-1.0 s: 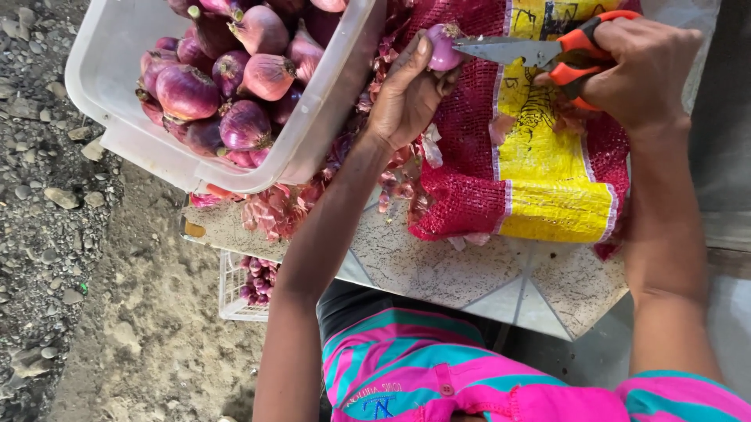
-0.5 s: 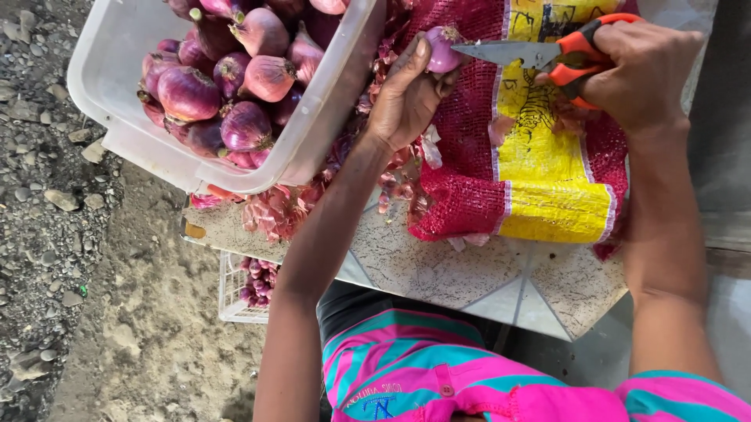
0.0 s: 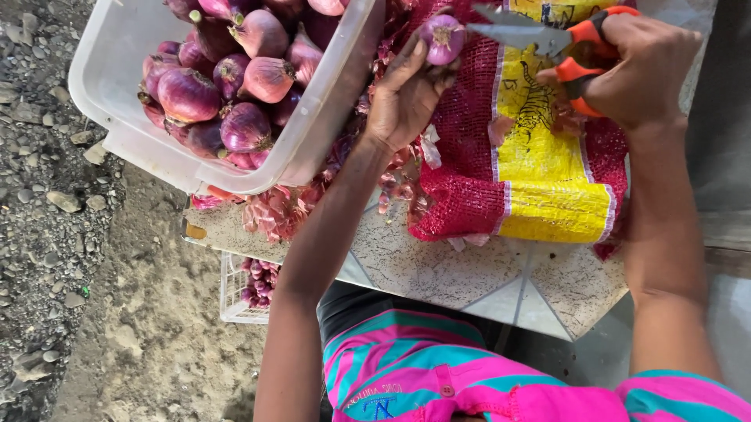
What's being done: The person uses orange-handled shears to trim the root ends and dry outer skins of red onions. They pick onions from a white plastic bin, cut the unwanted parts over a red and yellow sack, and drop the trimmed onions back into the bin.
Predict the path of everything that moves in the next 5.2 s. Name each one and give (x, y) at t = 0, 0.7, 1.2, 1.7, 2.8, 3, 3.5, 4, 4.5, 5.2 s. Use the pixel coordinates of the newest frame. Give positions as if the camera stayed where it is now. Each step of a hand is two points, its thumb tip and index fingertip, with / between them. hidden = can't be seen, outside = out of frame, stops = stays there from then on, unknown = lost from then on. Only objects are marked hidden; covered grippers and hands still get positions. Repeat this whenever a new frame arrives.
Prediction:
orange-handled shears: (566, 43) (561, 46) (554, 50) (559, 47) (558, 53) (557, 53) (554, 57) (553, 51) (555, 55) (572, 35)
left hand: (421, 54)/(436, 26) (424, 56)/(443, 27) (430, 61)/(442, 25) (433, 64)/(441, 26) (444, 66)/(443, 9) (446, 64)/(444, 12) (444, 63)/(438, 15) (444, 63)/(436, 21) stops
right hand: (529, 74)/(610, 61) (532, 69)/(598, 46) (529, 83)/(592, 54) (533, 70)/(590, 48) (540, 96)/(600, 65) (540, 92)/(593, 60) (536, 94)/(598, 62) (563, 47)/(596, 58) (540, 92)/(592, 55) (542, 68)/(613, 50)

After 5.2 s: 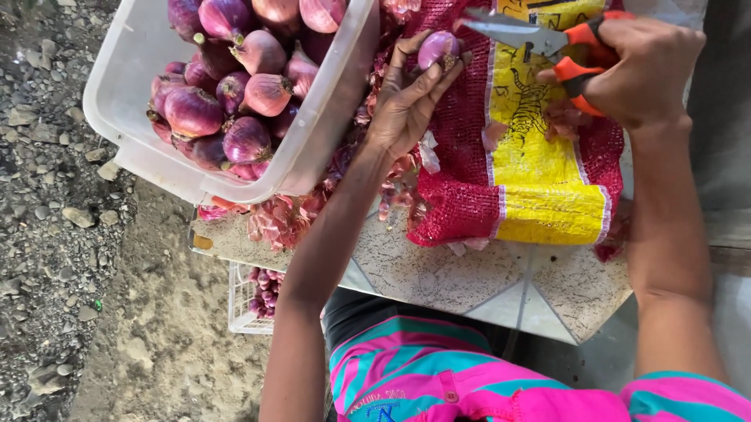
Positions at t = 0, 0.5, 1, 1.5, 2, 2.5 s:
small peeled red onion: (439, 52) (433, 46) (388, 211) (247, 301) hidden hidden
left hand: (436, 76)/(424, 38) (431, 70)/(422, 28) (387, 233)/(404, 185) (250, 301)/(244, 289) (102, 268)/(75, 272) (350, 121)/(310, 33)
right hand: (533, 76)/(602, 57) (586, 55)/(603, 61) (576, 54)/(595, 53) (581, 57)/(604, 58) (572, 52)/(603, 57) (549, 60)/(588, 55)

